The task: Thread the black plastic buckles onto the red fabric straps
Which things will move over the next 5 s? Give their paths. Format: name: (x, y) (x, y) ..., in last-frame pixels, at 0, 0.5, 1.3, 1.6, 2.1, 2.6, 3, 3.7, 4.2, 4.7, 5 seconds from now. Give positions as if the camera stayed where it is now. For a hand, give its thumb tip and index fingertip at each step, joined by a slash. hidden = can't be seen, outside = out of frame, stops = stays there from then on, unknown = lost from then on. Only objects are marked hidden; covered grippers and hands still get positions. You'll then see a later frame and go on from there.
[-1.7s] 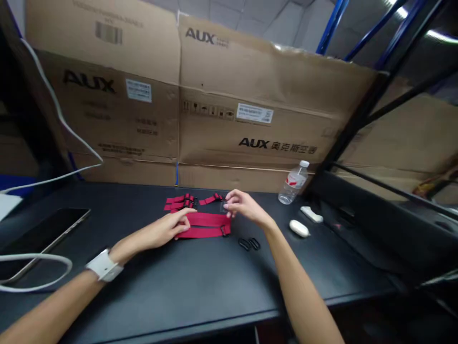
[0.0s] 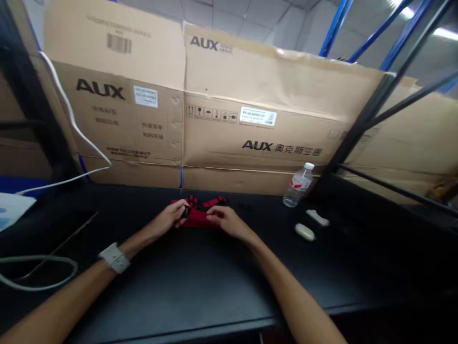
small black plastic loop: (186, 211) (188, 216) (200, 223) hidden hidden hidden hidden hidden hidden (197, 221) (194, 220)
left hand: (189, 207)/(189, 212) (191, 210)/(192, 211) (199, 223)/(197, 224) (199, 221)/(198, 224) (200, 220)/(200, 223) (202, 224)/(204, 224) (202, 226)/(203, 226) (200, 232)/(202, 227) (201, 228)/(203, 227) (197, 218)/(198, 210) (195, 216)/(196, 207)
right hand: (207, 217)/(207, 219) (207, 221)/(208, 223) (204, 219)/(201, 221) (198, 222)/(199, 225) (201, 221)/(206, 229) (200, 223)/(203, 225) (199, 227)/(204, 221) (200, 230)/(204, 223) (201, 233)/(204, 225) (198, 231)/(199, 220) (196, 230)/(196, 214)

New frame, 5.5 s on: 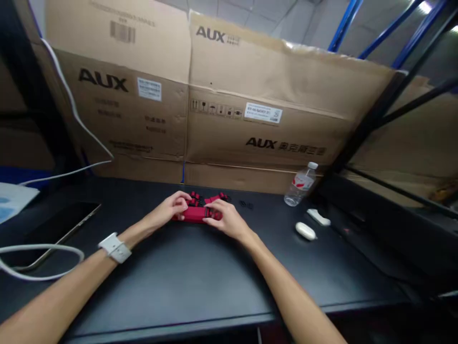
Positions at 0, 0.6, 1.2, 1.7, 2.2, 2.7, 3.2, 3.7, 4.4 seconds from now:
red fabric strap with buckle: (198, 215) (209, 222) (213, 218) (204, 222) (203, 222) (204, 226) (207, 219) (204, 216) (201, 218)
small black plastic loop: (208, 213) (221, 220) hidden hidden hidden hidden hidden hidden hidden
left hand: (191, 206)/(191, 201) (201, 218)/(203, 219) (202, 223)/(204, 228) (202, 221)/(199, 227) (205, 222)/(201, 229) (206, 225)/(206, 228) (204, 218)/(202, 223) (204, 215)/(197, 219) (203, 217)/(197, 221)
right hand: (204, 221)/(202, 208) (221, 226)/(222, 219) (225, 220)/(220, 212) (209, 223)/(211, 218) (205, 225)/(208, 219) (207, 223)/(205, 225) (211, 211)/(211, 212) (205, 210)/(208, 211) (202, 219)/(203, 220)

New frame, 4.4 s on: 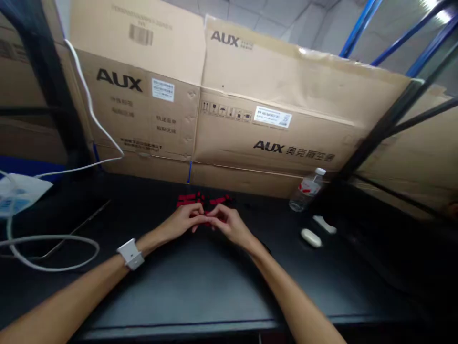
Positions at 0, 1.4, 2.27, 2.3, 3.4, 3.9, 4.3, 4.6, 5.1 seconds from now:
red fabric strap with buckle: (208, 219) (214, 217) (206, 210) (205, 211) (222, 208) stops
red fabric strap: hidden hidden hidden hidden (219, 225) (219, 225) (219, 225) (219, 225) (204, 227)
black plastic slider buckle: (254, 248) (254, 248) (254, 248) (254, 248) (254, 248) (255, 249) (244, 235) (241, 233) (236, 234)
left hand: (210, 218)/(204, 222) (208, 217)/(207, 219) (201, 207)/(196, 208) (201, 207)/(196, 208) (216, 214)/(215, 211) (200, 221)/(200, 219) (185, 211)/(187, 212) (181, 211)/(188, 211) (181, 210)/(189, 215)
right hand: (209, 219)/(210, 221) (209, 226)/(206, 212) (211, 219)/(210, 206) (212, 218)/(211, 206) (234, 211)/(234, 202) (255, 248)/(252, 232) (240, 234)/(242, 229) (242, 240)/(242, 230) (231, 233)/(230, 225)

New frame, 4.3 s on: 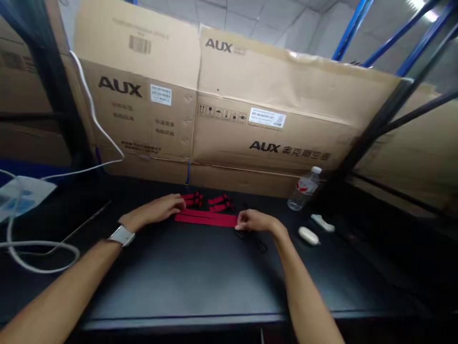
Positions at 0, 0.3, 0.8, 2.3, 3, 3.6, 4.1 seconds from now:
red fabric strap: (206, 221) (206, 221) (200, 224) (198, 226) (200, 229) stops
black plastic slider buckle: (240, 233) (237, 231) (232, 231) (226, 233) (211, 212) (210, 213) (207, 218)
left hand: (183, 210)/(185, 212) (179, 211)/(186, 211) (180, 209)/(188, 214) (191, 191)/(193, 194) (207, 213)/(210, 212) (207, 214)/(210, 206) (209, 217)/(212, 213)
right hand: (238, 233)/(240, 228) (239, 238)/(239, 228) (228, 232)/(227, 224) (225, 237)/(224, 229) (214, 213)/(212, 206) (215, 214)/(213, 207) (211, 218)/(211, 211)

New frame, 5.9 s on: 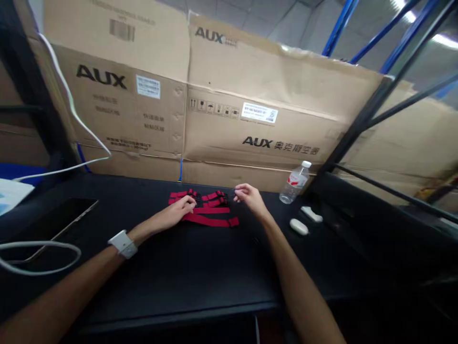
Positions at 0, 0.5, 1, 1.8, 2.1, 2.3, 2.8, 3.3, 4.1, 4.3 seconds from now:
red fabric strap: (209, 222) (209, 222) (200, 233) (204, 211) (201, 215) (199, 213) (201, 214) stops
black plastic slider buckle: (231, 223) (231, 223) (233, 213) (242, 223) (238, 222) (239, 222) (241, 222) hidden hidden hidden
small black plastic loop: (236, 196) (199, 206) (195, 209) (192, 206) (195, 210) hidden hidden hidden hidden hidden
left hand: (197, 204)/(197, 206) (200, 209)/(198, 212) (198, 204)/(195, 205) (196, 201)/(194, 204) (198, 206)/(198, 210) (197, 205)/(198, 211) (199, 209)/(198, 212) (201, 211)/(200, 213) (200, 215)/(202, 216) (199, 217)/(201, 216)
right hand: (234, 194)/(235, 192) (199, 211)/(200, 205) (193, 233)/(193, 226) (202, 208)/(202, 206) (201, 207)/(201, 207) (199, 212)/(198, 206) (197, 216)/(197, 212) (202, 210)/(204, 205) (200, 218)/(200, 207) (199, 218)/(199, 208)

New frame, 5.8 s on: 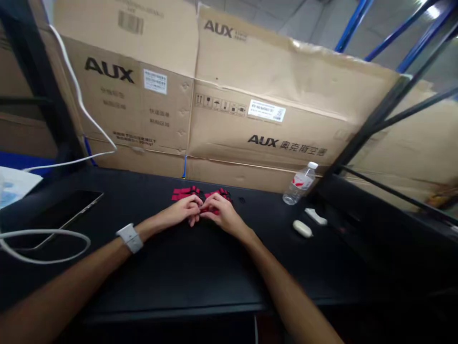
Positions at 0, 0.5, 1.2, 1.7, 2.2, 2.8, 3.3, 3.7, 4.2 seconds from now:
red fabric strap: (205, 210) (207, 208) (204, 202) (203, 212) (206, 215) (213, 216) (211, 210) (207, 210) (203, 214)
left hand: (205, 209)/(203, 208) (203, 207)/(201, 207) (197, 197)/(193, 199) (204, 205)/(201, 206) (206, 214)/(205, 215) (205, 216)/(207, 220) (206, 217)/(209, 220) (204, 212)/(202, 218) (204, 213)/(204, 220)
right hand: (202, 215)/(201, 212) (201, 216)/(200, 203) (213, 209)/(211, 193) (202, 219)/(200, 202) (209, 221)/(212, 217) (225, 212)/(221, 209) (223, 211)/(217, 206) (211, 212)/(211, 209) (204, 214)/(206, 210)

